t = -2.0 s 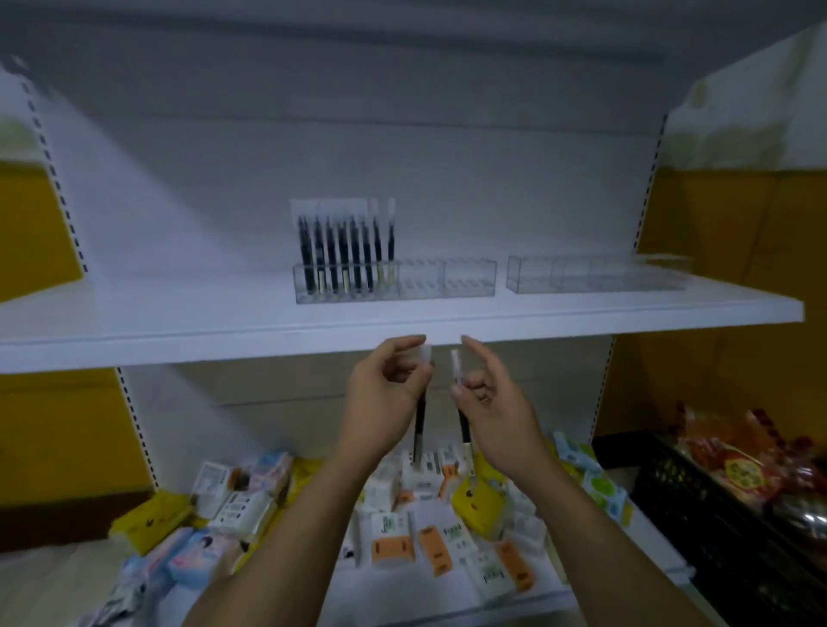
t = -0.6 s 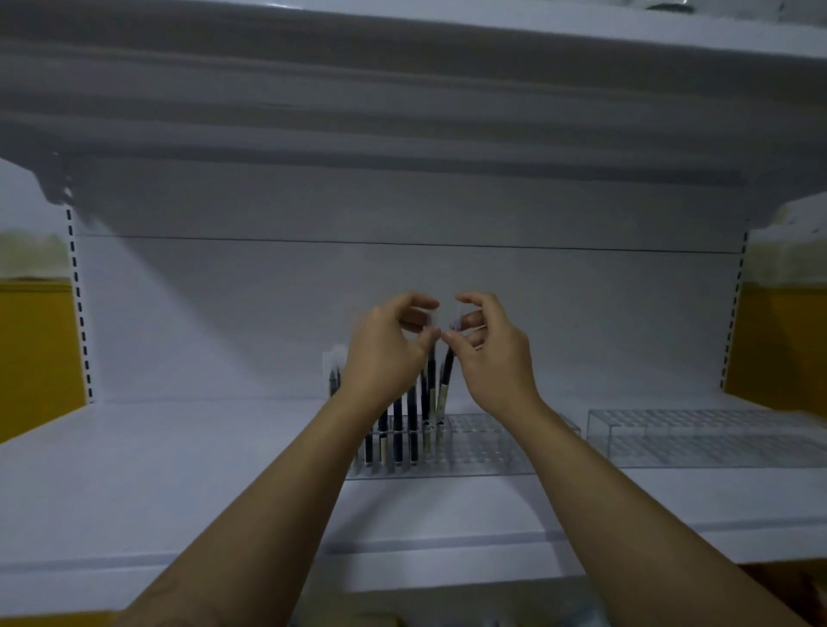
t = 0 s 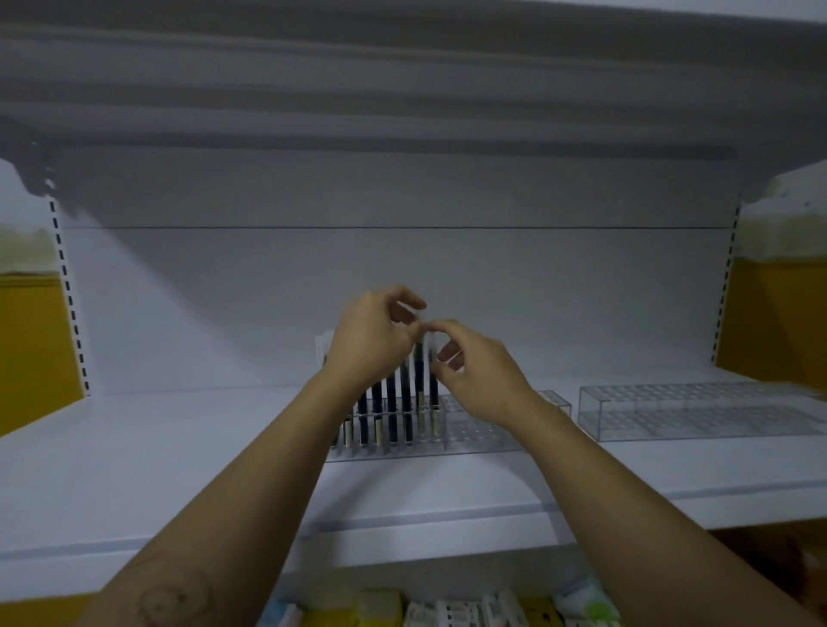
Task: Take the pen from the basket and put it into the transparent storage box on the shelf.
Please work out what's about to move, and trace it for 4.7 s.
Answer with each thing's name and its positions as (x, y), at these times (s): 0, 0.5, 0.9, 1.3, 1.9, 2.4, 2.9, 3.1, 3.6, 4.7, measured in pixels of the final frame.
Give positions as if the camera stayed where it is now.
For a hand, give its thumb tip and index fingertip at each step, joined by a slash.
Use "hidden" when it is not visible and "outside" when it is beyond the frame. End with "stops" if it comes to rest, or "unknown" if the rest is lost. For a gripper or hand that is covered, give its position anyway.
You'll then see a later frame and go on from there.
left hand: (428, 318)/(425, 305) (420, 331)/(414, 297) (425, 347)/(420, 311) (447, 386)/(440, 332) outside/(541, 593) outside outside outside outside outside
right hand: (431, 359)/(422, 323) (443, 366)/(441, 315) (439, 371)/(434, 310) (464, 398)/(463, 333) outside/(587, 552) outside outside outside outside outside

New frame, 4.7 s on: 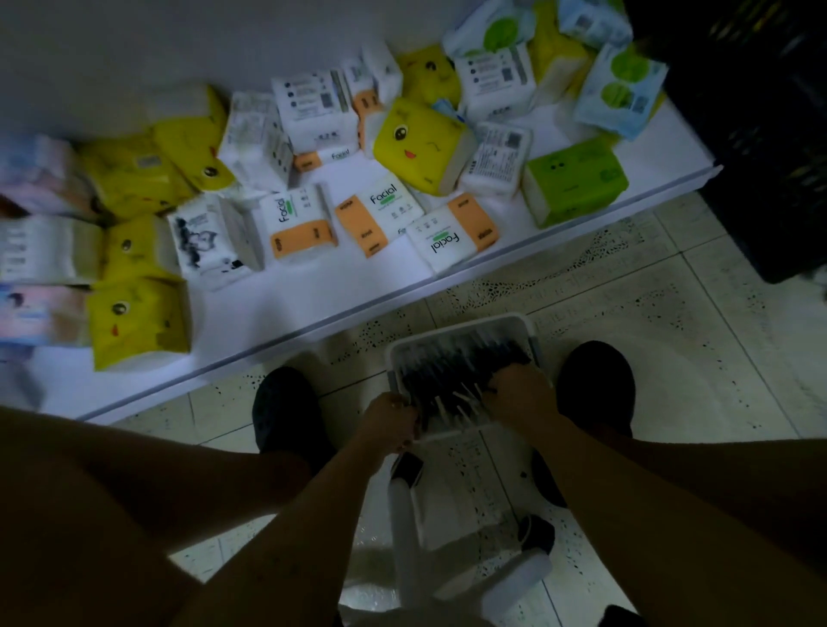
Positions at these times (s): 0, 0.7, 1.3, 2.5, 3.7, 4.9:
black pen with clear cap: hidden (422, 365) (377, 317) hidden hidden hidden
black pen with clear cap: hidden (473, 345) (433, 307) hidden hidden hidden
left hand: (412, 411)/(411, 410) (420, 377)/(436, 385) (371, 320)/(392, 321) unknown
right hand: (487, 387)/(499, 400) (487, 352)/(481, 388) (435, 317)/(416, 329) unknown

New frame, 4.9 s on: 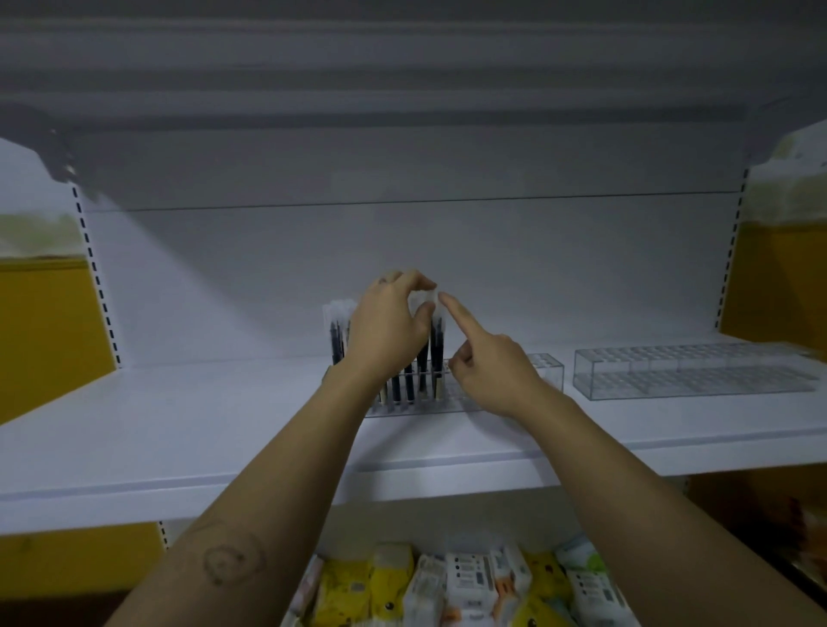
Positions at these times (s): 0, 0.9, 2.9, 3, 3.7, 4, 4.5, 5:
left hand: (428, 301)/(431, 285) (410, 328)/(411, 276) outside outside outside outside outside outside
right hand: (453, 359)/(443, 287) (439, 377)/(450, 283) unknown

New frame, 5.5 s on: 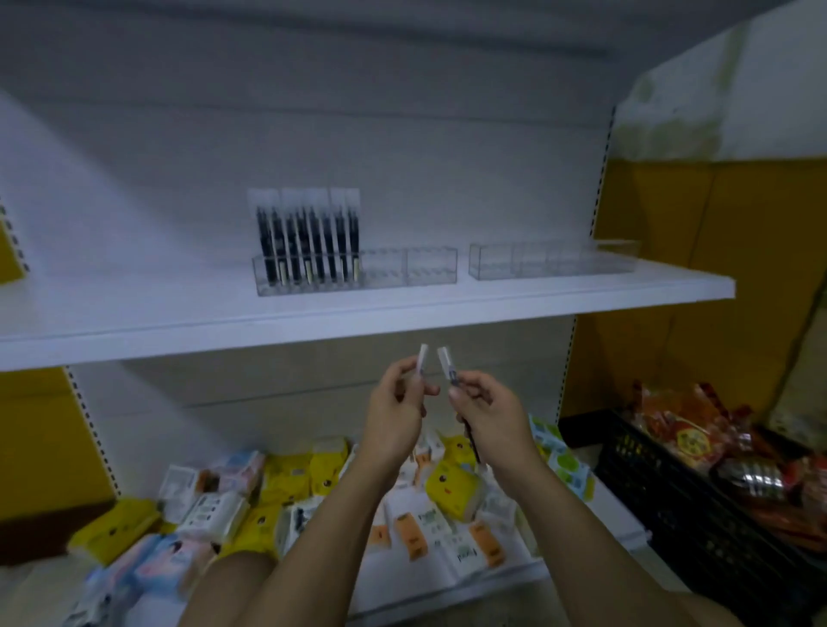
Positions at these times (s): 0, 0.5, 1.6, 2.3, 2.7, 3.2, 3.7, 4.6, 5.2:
black pen with clear cap: (417, 380) (387, 312) (368, 208) (365, 232) stops
black pen with clear cap: (461, 405) (429, 278) (381, 208) (374, 237) stops
left hand: (417, 371)/(425, 361) (407, 247)/(410, 248) (372, 153)/(370, 145) (368, 173)/(366, 173) (359, 179)/(358, 174) (359, 178)/(362, 179) (367, 193)/(362, 157) (466, 405)/(456, 366) (457, 591)/(446, 550)
right hand: (450, 387)/(448, 380) (420, 251)/(410, 264) (380, 166)/(385, 139) (377, 217)/(367, 176) (379, 225)/(368, 173) (385, 230)/(368, 172) (391, 229)/(399, 174) (483, 403)/(493, 358) (491, 603)/(494, 567)

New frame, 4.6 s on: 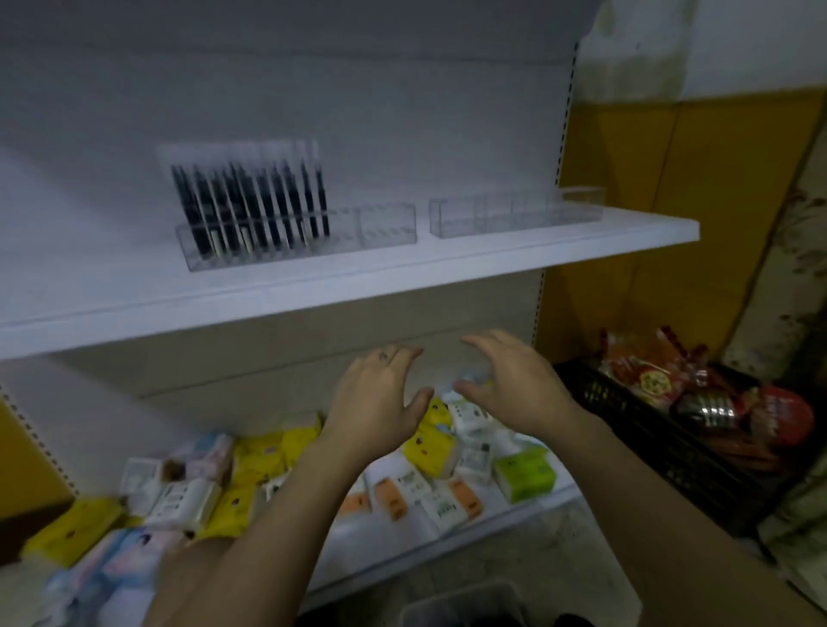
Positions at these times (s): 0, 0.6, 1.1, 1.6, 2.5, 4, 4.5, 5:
black pen with clear cap: hidden hidden hidden hidden hidden (449, 579) (434, 491) (390, 381)
black pen with clear cap: hidden hidden hidden hidden hidden (499, 575) (472, 488) (432, 386)
left hand: (434, 382)/(421, 341) (439, 561)/(426, 523) (454, 619)/(448, 614) outside outside/(449, 624) (444, 576)/(456, 576) (435, 481)/(444, 488) (402, 355)/(401, 349)
right hand: (451, 377)/(460, 329) (473, 568)/(474, 532) outside outside outside (496, 571)/(490, 576) (465, 477)/(459, 466) (427, 357)/(426, 357)

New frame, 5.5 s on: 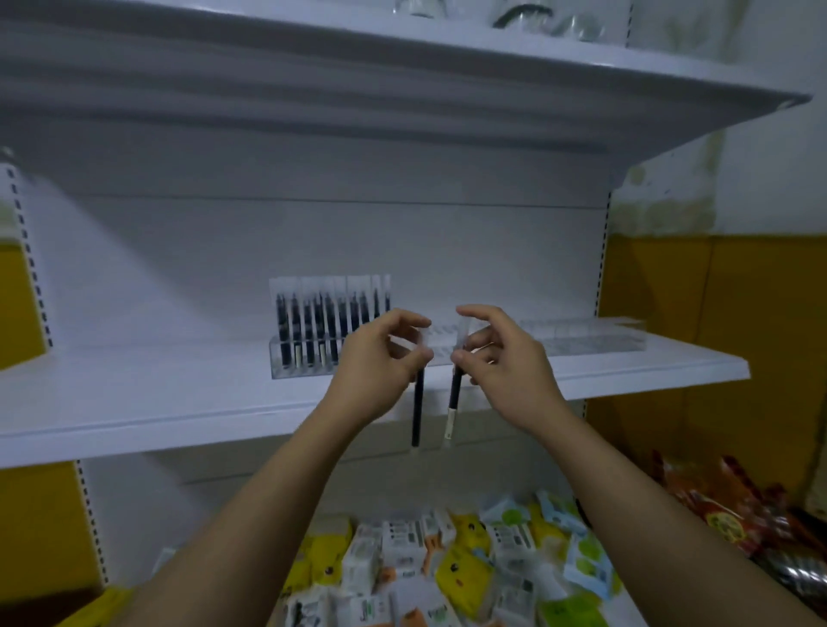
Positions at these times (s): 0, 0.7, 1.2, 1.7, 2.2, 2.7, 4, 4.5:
black pen with clear cap: (419, 396) (379, 278) (380, 288) (378, 293) (377, 311) (377, 314) hidden hidden
black pen with clear cap: (456, 384) (400, 291) (389, 305) (389, 312) (388, 316) (388, 316) (388, 316) hidden
left hand: (429, 346)/(432, 324) (390, 239)/(385, 225) (390, 248)/(388, 237) (385, 252)/(381, 242) (381, 275)/(374, 266) (377, 285)/(376, 259) (498, 614)/(481, 567) outside
right hand: (453, 350)/(456, 308) (399, 260)/(401, 232) (386, 286)/(380, 264) (401, 326)/(385, 261) (403, 331)/(388, 265) (398, 331)/(404, 256) outside/(516, 571) outside

